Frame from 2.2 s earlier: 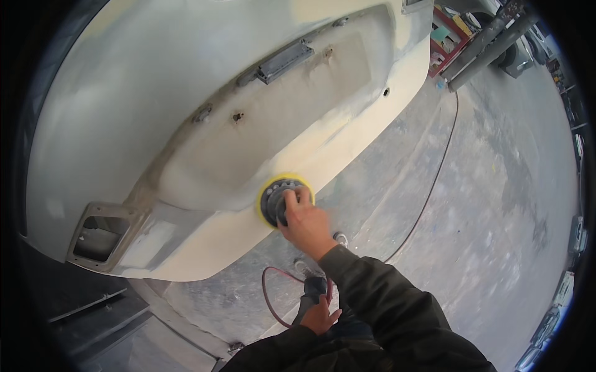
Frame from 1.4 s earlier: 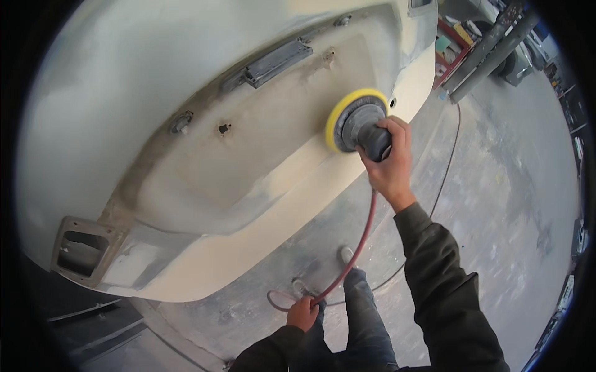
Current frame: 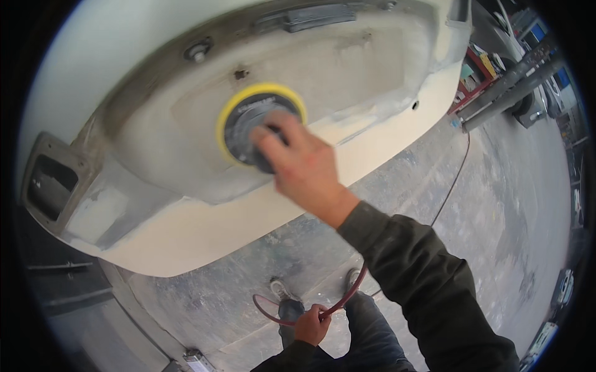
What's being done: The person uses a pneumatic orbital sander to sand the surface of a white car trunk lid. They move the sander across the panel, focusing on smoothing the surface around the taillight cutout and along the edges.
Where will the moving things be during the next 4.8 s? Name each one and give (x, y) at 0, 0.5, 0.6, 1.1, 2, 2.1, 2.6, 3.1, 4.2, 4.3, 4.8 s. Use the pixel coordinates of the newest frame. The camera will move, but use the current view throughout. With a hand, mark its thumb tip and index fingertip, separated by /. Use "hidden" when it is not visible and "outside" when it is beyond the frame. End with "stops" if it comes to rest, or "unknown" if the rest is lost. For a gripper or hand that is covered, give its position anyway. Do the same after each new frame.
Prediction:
orbital sander with yellow pad: (261, 128) (356, 91) (365, 86) (351, 89) (308, 96) (277, 102) (277, 116) (327, 97) (390, 145) (381, 147) (300, 188)
red air hose: (317, 318) (330, 312) (333, 311) (324, 314) (319, 320) (318, 320) (320, 321) (318, 320) (322, 341) (314, 344) (304, 357)
left hand: (329, 314)/(323, 311) (343, 309)/(336, 307) (347, 306)/(340, 306) (338, 311)/(331, 308) (332, 315)/(325, 312) (332, 315)/(325, 312) (333, 316)/(327, 313) (329, 315)/(324, 311) (338, 341)/(332, 331) (331, 344)/(324, 335) (320, 357)/(313, 347)
right hand: (276, 157)/(256, 137) (356, 114)/(370, 87) (365, 109)/(381, 82) (359, 119)/(368, 85) (316, 130)/(317, 95) (297, 140)/(284, 103) (295, 153)/(273, 124) (335, 125)/(342, 91) (391, 158)/(408, 134) (380, 162)/(396, 135) (306, 216)/(297, 187)

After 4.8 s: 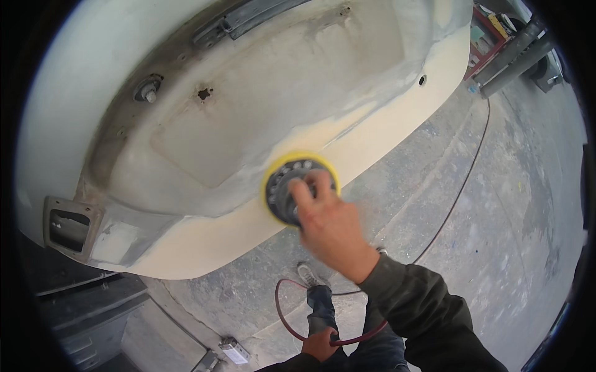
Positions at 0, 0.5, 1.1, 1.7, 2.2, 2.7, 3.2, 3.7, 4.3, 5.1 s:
orbital sander with yellow pad: (299, 188) (360, 152) (267, 122) (301, 100) (327, 167) (307, 182) (433, 137) (425, 254) (473, 225) (251, 317)
red air hose: (325, 343) (333, 341) (335, 316) (331, 315) (326, 339) (330, 341) (335, 333) (314, 347) (336, 352) outside
left hand: (340, 343)/(334, 333) (349, 340)/(344, 331) (351, 311)/(344, 308) (346, 309)/(340, 306) (342, 338)/(335, 329) (346, 341)/(341, 332) (353, 331)/(345, 321) (330, 343)/(317, 340) (348, 347)/(338, 342) (265, 371)/(261, 371)
right hand: (308, 215)/(294, 188) (362, 174)/(375, 140) (295, 156)/(273, 132) (318, 129)/(315, 95) (337, 189)/(338, 159) (318, 209)/(306, 183) (432, 141)/(457, 105) (422, 264)/(438, 239) (471, 237)/(488, 217) (255, 327)/(266, 311)

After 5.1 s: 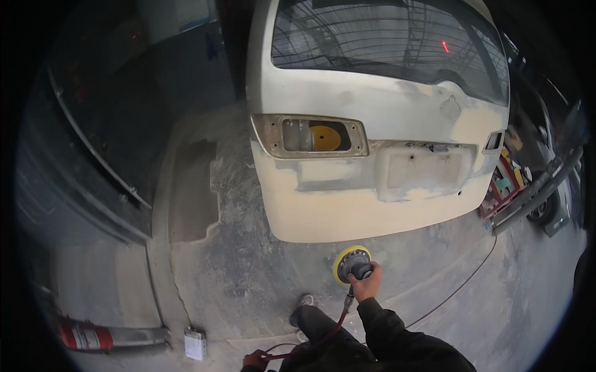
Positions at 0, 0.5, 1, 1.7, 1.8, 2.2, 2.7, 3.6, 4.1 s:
orbital sander with yellow pad: (355, 266) (306, 185) (302, 187) (315, 177) (319, 177) (318, 171) (326, 185) (339, 182) (353, 179)
red air hose: (262, 358) (236, 303) (218, 291) (215, 279) (219, 280) (223, 279) (228, 280) (233, 276) (233, 275)
left hand: (269, 356)/(262, 356) (248, 301)/(241, 303) (228, 295)/(223, 293) (225, 286)/(220, 283) (229, 287)/(223, 285) (233, 287)/(227, 285) (240, 287)/(234, 285) (244, 284)/(237, 281) (245, 283)/(237, 281)
right hand: (351, 276)/(370, 263) (295, 196)/(312, 189) (289, 196)/(310, 195) (301, 185)/(322, 185) (304, 185)/(326, 185) (303, 182)/(324, 180) (312, 191)/(333, 191) (327, 188)/(347, 189) (339, 186)/(360, 189)

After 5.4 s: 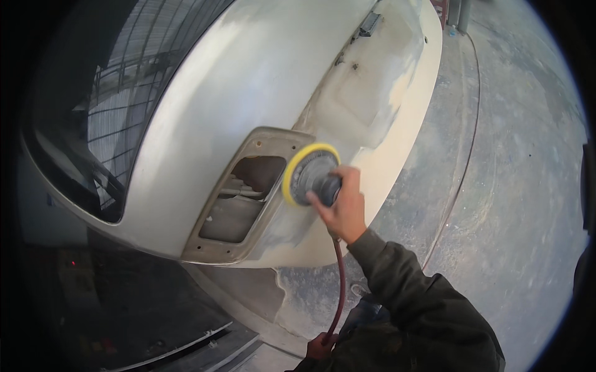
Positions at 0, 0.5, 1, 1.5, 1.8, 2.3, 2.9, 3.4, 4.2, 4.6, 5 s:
orbital sander with yellow pad: (313, 176) (301, 215) (310, 214) (286, 226) (279, 245) (282, 235) (287, 237) (276, 256) (274, 246) (274, 243) (275, 251)
red air hose: (324, 342) (322, 345) (322, 347) (319, 350) (315, 350) (306, 353) stops
left hand: (337, 336)/(332, 338) (334, 340)/(329, 343) (335, 342)/(329, 343) (330, 345)/(325, 347) (327, 345)/(323, 347) (318, 349)/(314, 350) stops
right hand: (312, 195)/(333, 169) (300, 235)/(317, 214) (309, 233)/(328, 212) (287, 248)/(301, 228) (281, 265)/(289, 248) (281, 257)/(295, 239) (285, 255)/(300, 237) (276, 276)/(283, 259) (273, 268)/(283, 250) (274, 265)/(284, 246) (275, 274)/(283, 257)

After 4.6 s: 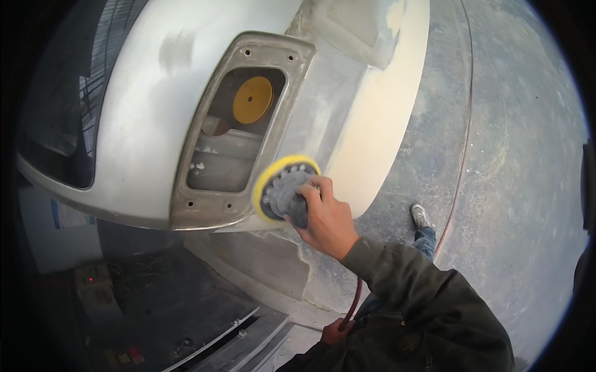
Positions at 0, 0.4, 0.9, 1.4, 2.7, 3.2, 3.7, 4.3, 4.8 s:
orbital sander with yellow pad: (288, 191) (290, 201) (306, 166) (323, 101) (352, 94) (347, 117) (337, 112) (354, 83) (323, 159)
red air hose: (341, 327) (342, 326) (350, 320) (357, 312) (362, 308) (363, 313) (364, 311) (361, 309) (340, 322)
left hand: (353, 322)/(349, 324) (355, 321)/(350, 324) (364, 314)/(359, 318) (374, 304)/(367, 307) (378, 298)/(371, 301) (377, 305)/(370, 307) (379, 303)/(372, 304) (377, 299)/(371, 303) (352, 316)/(347, 319)
right hand: (292, 219)/(301, 191) (294, 231)/(301, 207) (310, 195)/(323, 165) (322, 129)/(345, 96) (350, 113)/(372, 88) (343, 140)/(364, 111) (336, 136)/(357, 106) (352, 98)/(377, 77) (320, 183)/(341, 155)

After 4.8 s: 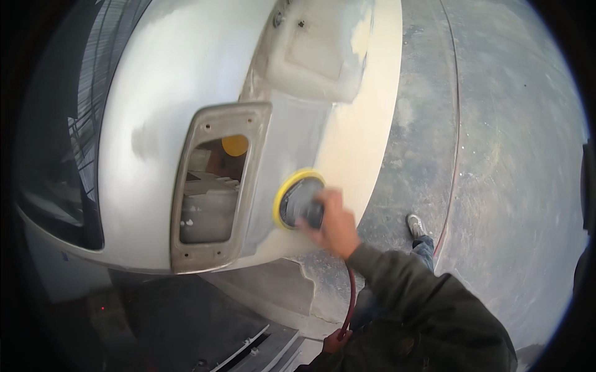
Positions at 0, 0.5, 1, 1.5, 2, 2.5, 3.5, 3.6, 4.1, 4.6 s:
orbital sander with yellow pad: (301, 200) (294, 236) (316, 278) (368, 297) (374, 301) (414, 292) (394, 344) (399, 349) (410, 351) (399, 352)
red air hose: (340, 338) (307, 348) (306, 350) (252, 341) (220, 352) (305, 312) (283, 293) (285, 291) (285, 295) (262, 290)
left hand: (350, 331)/(347, 334) (315, 339)/(317, 343) (313, 345)/(308, 345) (255, 336)/(252, 334) (225, 346)/(219, 345) (302, 311)/(304, 308) (291, 297)/(290, 293) (291, 295)/(290, 291) (291, 299)/(291, 294) (274, 291)/(267, 288)
right hand: (301, 221)/(317, 195) (291, 252)/(309, 231) (321, 290)/(326, 268) (366, 301)/(390, 296) (374, 311)/(393, 300) (410, 298)/(433, 295) (389, 350)/(403, 353) (393, 353)/(408, 356) (407, 358)/(421, 356) (400, 357)/(405, 354)

